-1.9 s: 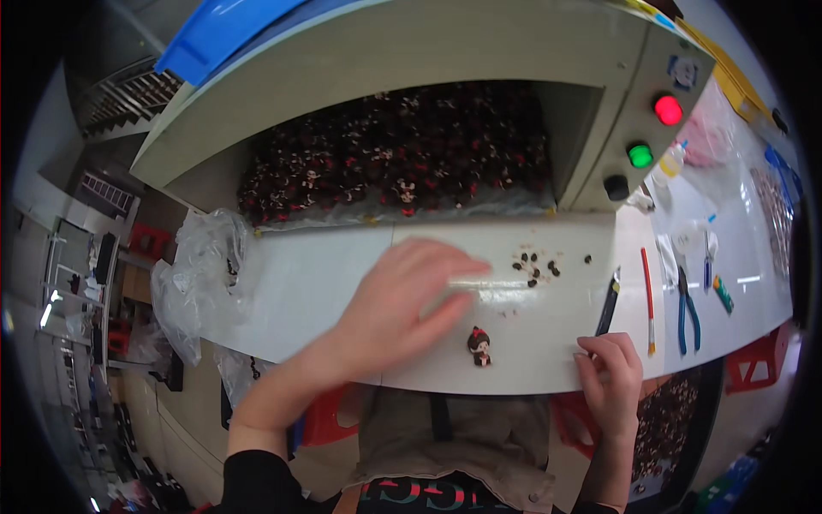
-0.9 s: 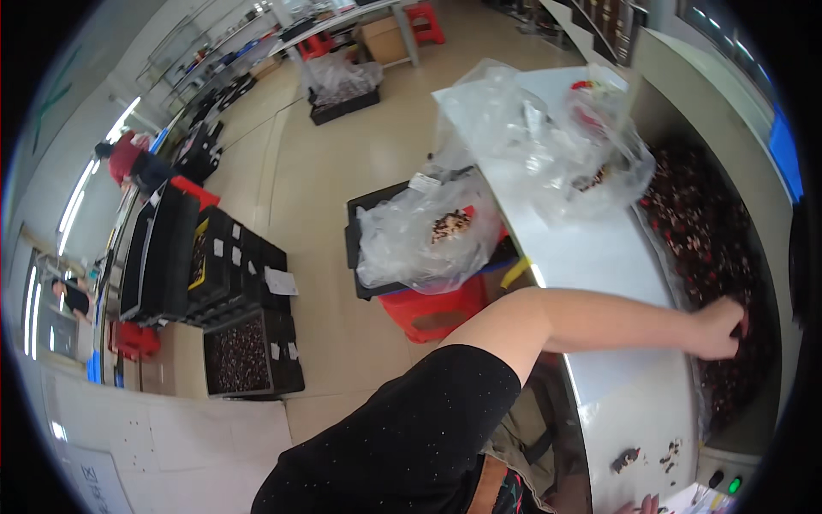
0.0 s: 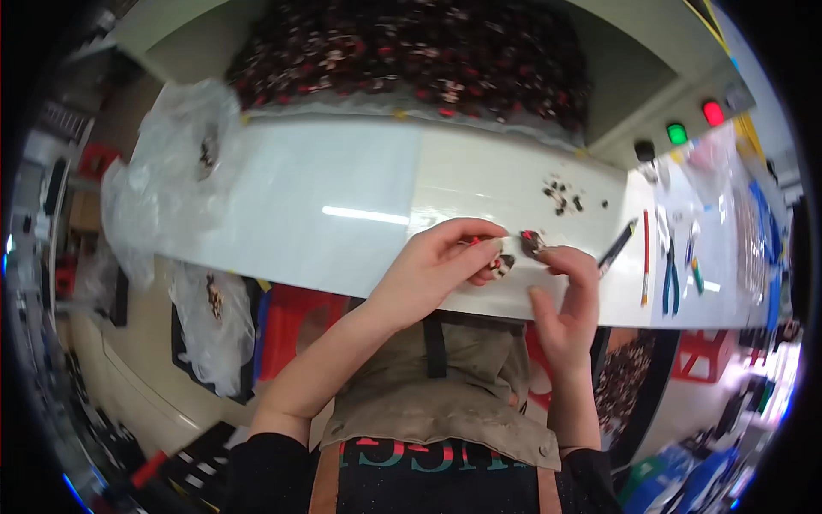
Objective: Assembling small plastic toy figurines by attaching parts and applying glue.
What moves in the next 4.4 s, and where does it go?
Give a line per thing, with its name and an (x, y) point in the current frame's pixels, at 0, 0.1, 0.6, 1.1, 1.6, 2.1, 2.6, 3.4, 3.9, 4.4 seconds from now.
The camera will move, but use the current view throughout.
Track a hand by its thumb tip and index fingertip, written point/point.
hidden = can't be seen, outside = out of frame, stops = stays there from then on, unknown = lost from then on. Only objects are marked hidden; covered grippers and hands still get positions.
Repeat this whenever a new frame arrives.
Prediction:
brown toy figurine with red bow: (493, 260) (506, 270) (475, 285) (436, 293) (368, 301) (318, 302) (321, 308) (396, 299) (438, 291) (464, 289)
brown toy figurine with red bow: (533, 244) (463, 255) stops
left hand: (492, 249)/(500, 239) (500, 258)/(509, 245) (462, 255)/(485, 260) (420, 263)/(451, 274) (345, 301)/(379, 261) (292, 301)/(328, 262) (304, 307)/(334, 275) (380, 295)/(410, 257) (420, 278)/(446, 255) (448, 273)/(473, 252)
right hand: (534, 285)/(547, 255) (517, 299)/(538, 266) (473, 307)/(493, 286) (437, 320)/(450, 305) (376, 327)/(376, 316) (328, 326)/(330, 315) (333, 330)/(342, 322) (405, 330)/(425, 314) (436, 323)/(464, 309) (462, 321)/(484, 307)

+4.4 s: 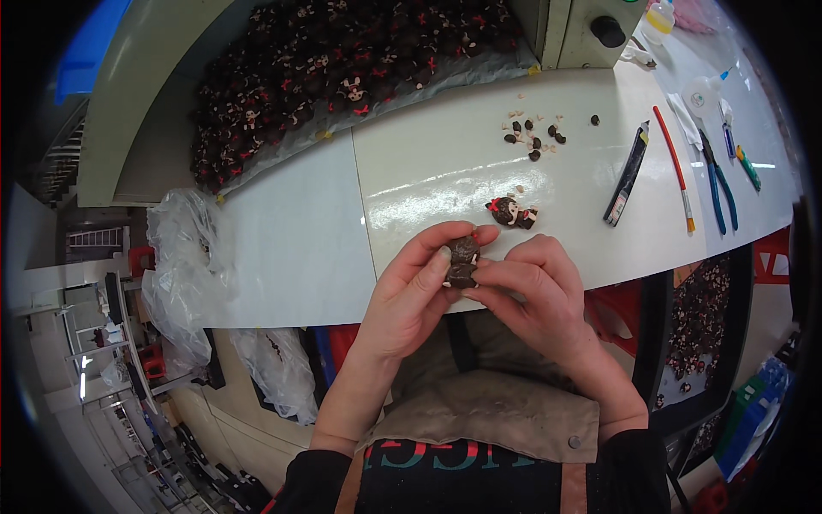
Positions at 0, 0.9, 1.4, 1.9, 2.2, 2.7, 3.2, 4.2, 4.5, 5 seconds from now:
brown toy figurine with red bow: (462, 261) (490, 252) (496, 249) (503, 241) (509, 238) (528, 238) (580, 283) (577, 324) (580, 318) (580, 317)
black utility knife: (627, 175) (627, 175) (627, 175) (627, 175) (627, 175) (627, 175) (598, 149) (603, 344) (601, 355) (597, 355)
left hand: (439, 253)/(463, 221) (466, 247)/(491, 220) (472, 243)/(497, 216) (486, 249)/(496, 212) (496, 246)/(501, 206) (513, 249)/(518, 207) (579, 308)/(589, 255) (575, 344)/(587, 300) (577, 338)/(588, 294) (578, 337)/(588, 292)
right hand: (476, 291)/(485, 273) (497, 283)/(513, 267) (506, 278)/(521, 264) (516, 269)/(528, 253) (524, 263)/(533, 247) (556, 259)/(563, 236) (647, 151)/(664, 141) (628, 327)/(619, 315) (624, 330)/(614, 317) (616, 333)/(606, 321)

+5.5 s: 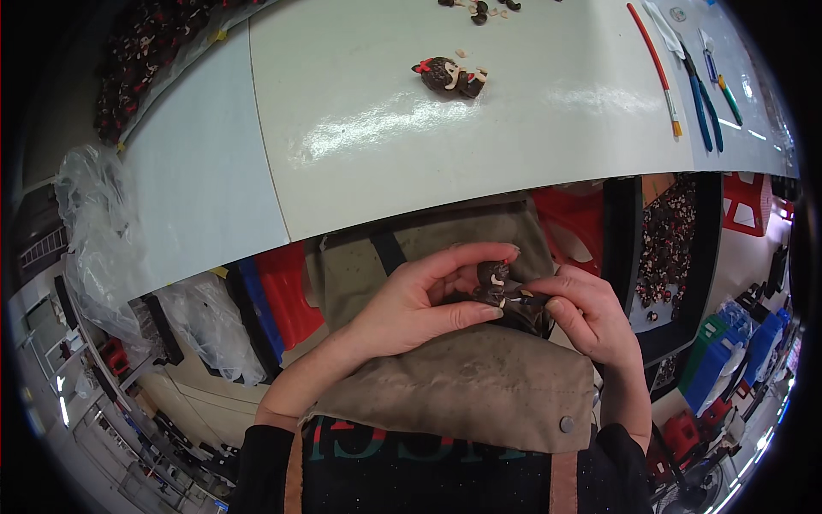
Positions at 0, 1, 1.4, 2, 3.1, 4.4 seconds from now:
brown toy figurine with red bow: (492, 284) (486, 285) (486, 287) (483, 291) (480, 298) (482, 300)
left hand: (489, 313)/(506, 246) (479, 316)/(496, 249) (479, 321)/(496, 252) (478, 326)/(491, 259) (477, 332)/(489, 267) (479, 335)/(490, 271)
right hand: (547, 303)/(535, 288) (541, 307)/(531, 288) (534, 313)/(528, 294) (532, 313)/(529, 293) (533, 318)/(526, 301) (533, 320)/(525, 303)

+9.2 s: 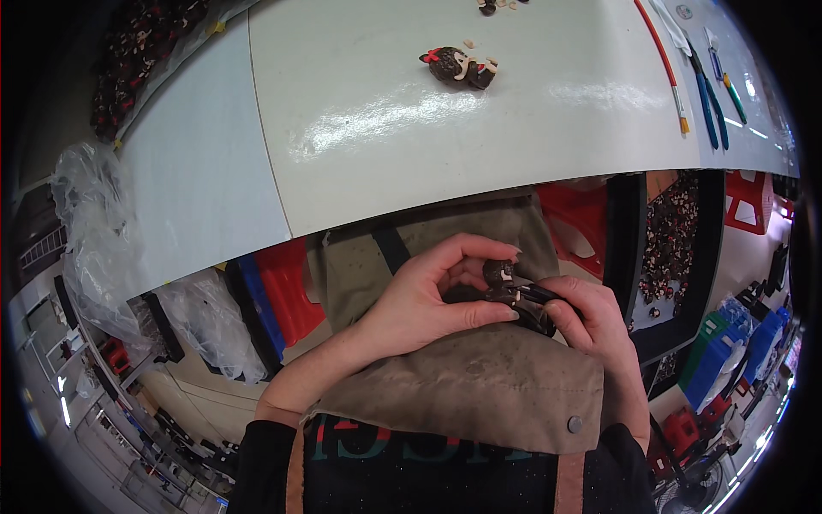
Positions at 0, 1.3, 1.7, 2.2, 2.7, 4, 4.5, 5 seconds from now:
brown toy figurine with red bow: (501, 283) (502, 282) (503, 279) (511, 270) (526, 259) (479, 283) (489, 285) (495, 287)
black utility knife: (542, 294) (544, 294) (544, 291) (574, 265) (559, 236) (577, 267) (539, 277) (531, 275)
left hand: (499, 319)/(508, 254) (500, 317)/(508, 254) (504, 314)/(511, 252) (513, 302)/(520, 231) (523, 281)/(531, 234) (481, 295)/(498, 250) (489, 296)/(502, 249) (490, 296)/(506, 260)
right hand: (546, 307)/(541, 287) (548, 306)/(542, 286) (548, 304)/(544, 285) (564, 287)/(559, 268) (542, 275)/(544, 252) (574, 273)/(561, 258) (534, 289)/(535, 274) (516, 290)/(527, 273)

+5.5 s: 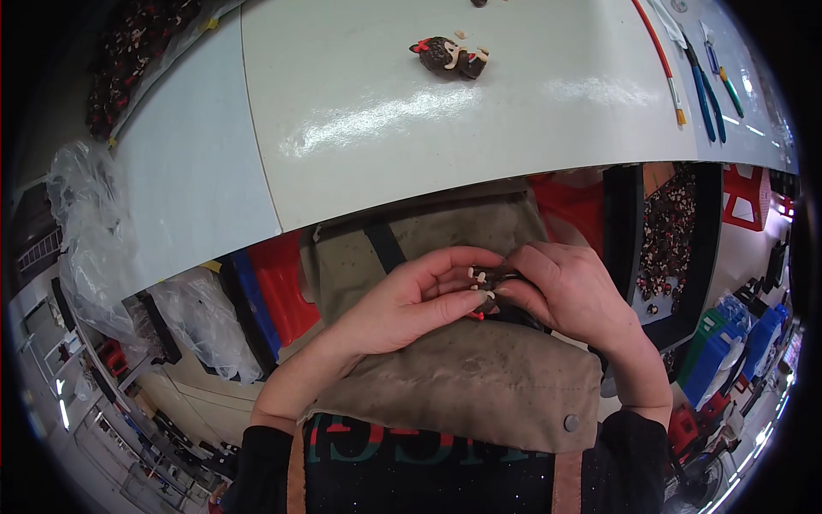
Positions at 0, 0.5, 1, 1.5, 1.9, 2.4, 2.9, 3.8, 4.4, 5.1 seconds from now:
black utility knife: (511, 274) (516, 279) (526, 289) (525, 287) (525, 285) (526, 288) (526, 288) (518, 289) (513, 286) hidden
right hand: (504, 290)/(521, 271) (508, 296)/(521, 280) (528, 294)/(523, 286) (514, 302)/(520, 285) (516, 299)/(521, 281) (515, 302)/(520, 283) (512, 302)/(517, 285) (519, 296)/(518, 287) (514, 293)/(516, 284) (518, 297)/(518, 306)

